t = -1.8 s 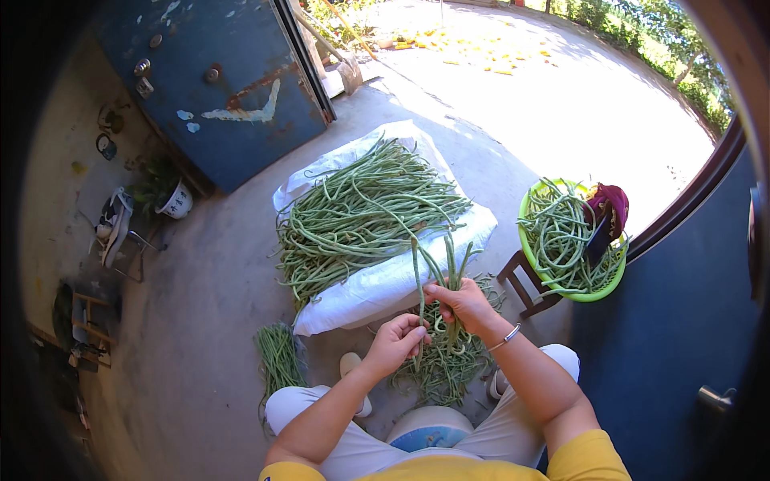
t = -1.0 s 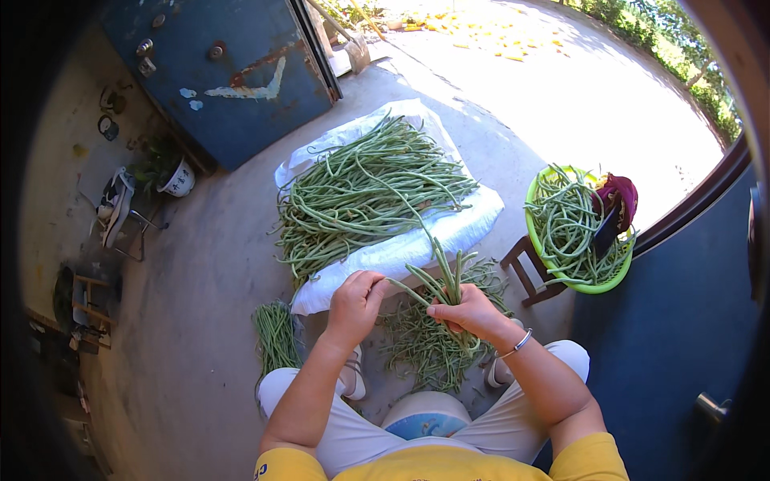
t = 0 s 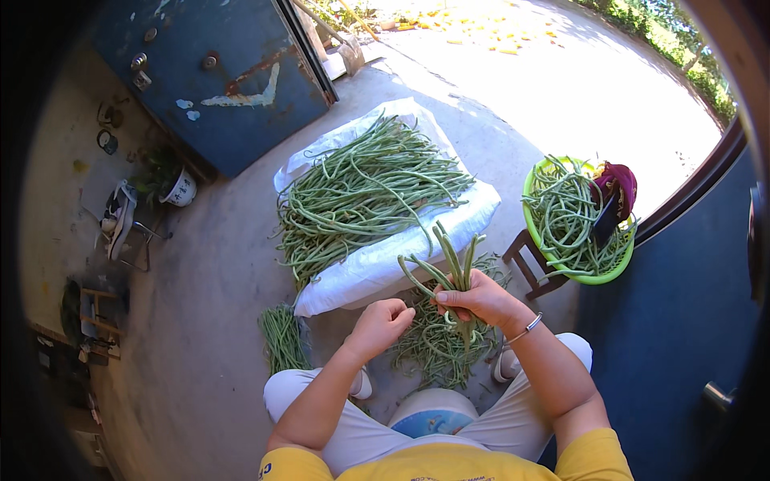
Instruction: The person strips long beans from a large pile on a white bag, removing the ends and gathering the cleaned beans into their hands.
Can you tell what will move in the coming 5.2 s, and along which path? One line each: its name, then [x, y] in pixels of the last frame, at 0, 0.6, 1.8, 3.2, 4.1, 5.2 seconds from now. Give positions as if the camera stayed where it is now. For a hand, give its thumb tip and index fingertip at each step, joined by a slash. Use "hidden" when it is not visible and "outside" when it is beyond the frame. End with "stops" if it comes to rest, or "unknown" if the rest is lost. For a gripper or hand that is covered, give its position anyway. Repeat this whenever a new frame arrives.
bunch of long green beans: [461, 295] [458, 293] [485, 277] [454, 283] [526, 249] [533, 241]
single long green bean: hidden hidden [343, 301] [407, 314] [442, 269] [490, 258]
left hand: [413, 315]/[407, 323] [377, 286]/[382, 298] [336, 287]/[346, 290] [404, 311]/[415, 317] [370, 319]/[382, 301] [323, 285]/[333, 289]
right hand: [437, 298]/[437, 303] [431, 298]/[434, 299] [469, 261]/[462, 265] [435, 272]/[428, 279] [539, 213]/[530, 215] [539, 212]/[532, 212]

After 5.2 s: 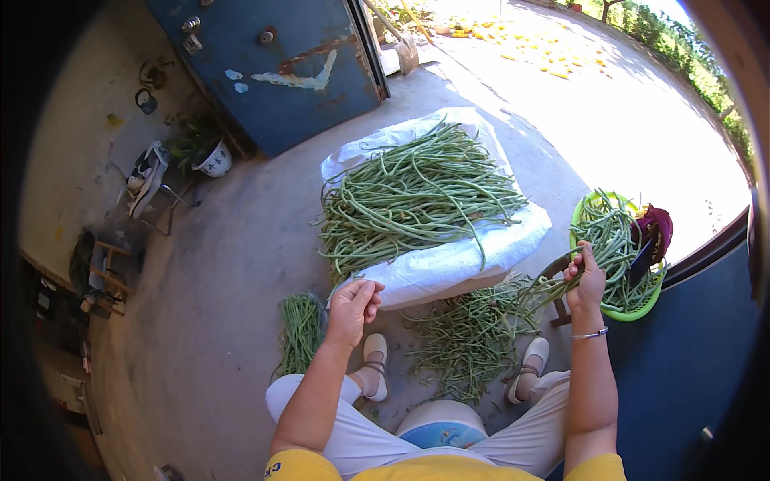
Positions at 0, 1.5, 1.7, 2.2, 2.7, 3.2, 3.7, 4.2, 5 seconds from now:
bunch of long green beans: [577, 271] [579, 271] [581, 271] [586, 267] [621, 277] [614, 276] [572, 283] [495, 333] [526, 303]
single long green bean: [535, 280] [498, 293] [497, 323] [497, 328] [565, 280] [563, 268] hidden hidden hidden
single long green bean: [457, 208] [457, 208] [457, 208] [457, 208] [457, 208] [461, 218] [432, 273] [409, 330] [409, 298]
left hand: [371, 283]/[380, 289] [400, 355]/[408, 369] [404, 386]/[416, 400] [419, 411]/[430, 412] [396, 375]/[398, 371] [467, 234]/[452, 232] [417, 281]/[424, 281] [407, 318]/[412, 313] [417, 276]/[428, 282]
right hand: [588, 243]/[581, 243] [596, 242]/[590, 240] [597, 241]/[591, 240] [604, 237]/[596, 235] [640, 249]/[629, 249] [628, 248]/[615, 249] [587, 245]/[573, 256] [479, 318]/[469, 320] [524, 274]/[513, 269]

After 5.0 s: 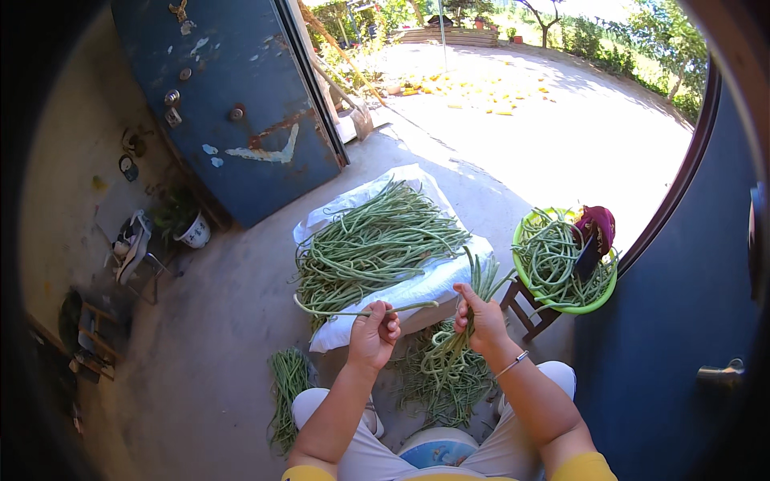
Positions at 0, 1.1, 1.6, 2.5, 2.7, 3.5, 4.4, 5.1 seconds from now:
bunch of long green beans: [470, 313] [449, 304] [437, 308] [478, 292] [480, 290] [480, 284] [493, 272] [504, 270]
single long green bean: [365, 314] [390, 299] [381, 300] [392, 289] [397, 291] [433, 294] [451, 279] hidden
left hand: [374, 303]/[384, 307] [383, 304]/[390, 305] [399, 304]/[406, 303] [349, 294]/[354, 290] [355, 300]/[360, 296] [403, 342]/[410, 341] [406, 324]/[401, 325] [371, 187]/[372, 185]
right hand: [462, 289]/[454, 287] [449, 280]/[438, 287] [429, 291]/[424, 292] [476, 267]/[472, 273] [479, 266]/[476, 274] [478, 259]/[477, 266] [502, 248]/[493, 254] [508, 249]/[500, 258]

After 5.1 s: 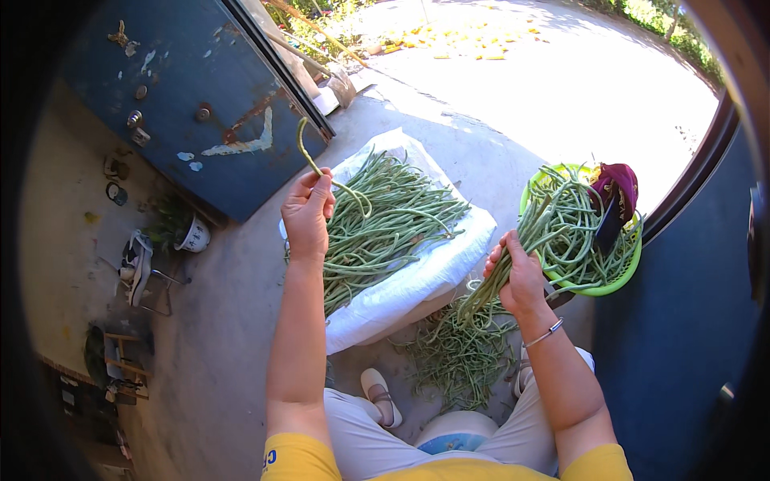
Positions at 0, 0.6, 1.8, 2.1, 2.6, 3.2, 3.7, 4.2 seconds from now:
bunch of long green beans: [510, 259] [457, 302] [452, 329] [450, 332] [448, 322] [456, 317] [454, 312] [475, 290]
curly pale green bean: [320, 173] [402, 306] [403, 344] [406, 346] [407, 330] [412, 331] [409, 320] [406, 297]
left hand: [330, 179]/[333, 174] [404, 313]/[407, 307] [390, 346]/[398, 351] [396, 344]/[401, 349] [396, 334]/[403, 339] [401, 334]/[406, 336] [398, 325]/[407, 325] [365, 322]/[373, 302]
right hand: [514, 231]/[504, 244] [436, 293]/[438, 297] [443, 341]/[443, 344] [435, 346]/[436, 349] [432, 331]/[433, 332] [437, 318]/[436, 324] [433, 319]/[431, 314] [458, 282]/[456, 283]

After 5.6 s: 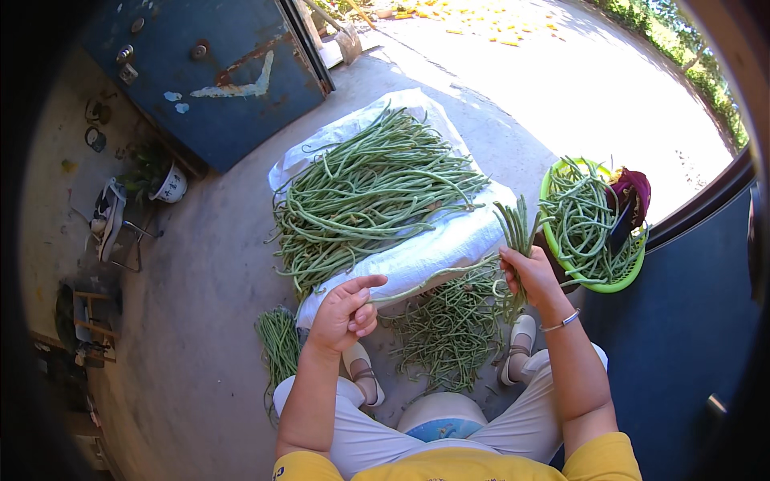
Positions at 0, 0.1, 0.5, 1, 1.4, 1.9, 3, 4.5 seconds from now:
bunch of long green beans: [519, 261] [519, 261] [505, 268] [504, 268] [509, 265] [496, 273] [514, 268] [515, 264]
curly pale green bean: [433, 278] [433, 277] [456, 287] [463, 288] [466, 286] [446, 281] [461, 293] [468, 288]
left hand: [368, 292]/[384, 281] [378, 298]/[394, 288] [420, 310]/[432, 301] [439, 310]/[440, 312] [443, 310]/[440, 305] [417, 285]/[424, 290] [440, 296]/[444, 301] [440, 314]/[443, 310]
right hand: [504, 247]/[505, 264] [502, 247]/[504, 263] [486, 255]/[490, 272] [485, 255]/[489, 270] [490, 252]/[492, 268] [483, 256]/[485, 271] [513, 238]/[499, 246] [512, 240]/[503, 238]

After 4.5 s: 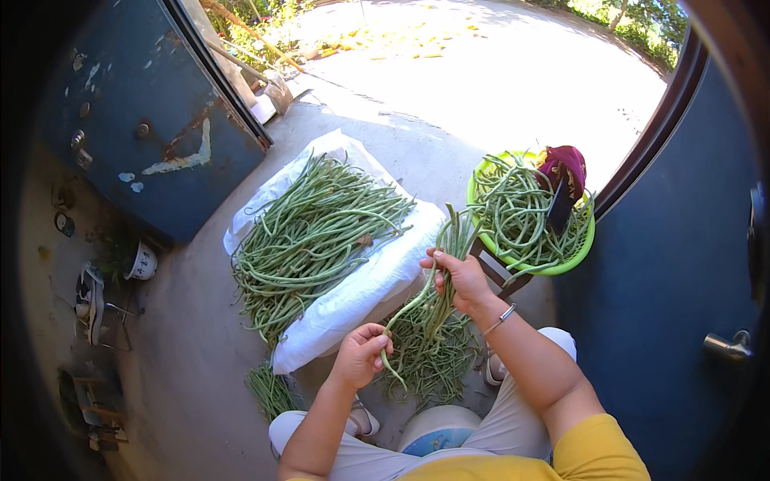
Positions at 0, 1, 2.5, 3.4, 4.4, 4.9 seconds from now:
bunch of long green beans: [449, 274] [471, 259] [456, 261] [471, 240] [409, 330] [394, 320]
curly pale green bean: [407, 308] [432, 296] [415, 289] hidden hidden hidden
left hand: [385, 337]/[388, 333] [393, 357]/[405, 359] [383, 341]/[390, 353] [326, 335]/[333, 336] [356, 321]/[355, 333] [327, 317]/[330, 321]
right hand: [440, 253]/[432, 253] [463, 227]/[453, 230] [447, 234]/[444, 241] [470, 212]/[467, 217] [400, 346]/[401, 341] [387, 341]/[390, 338]

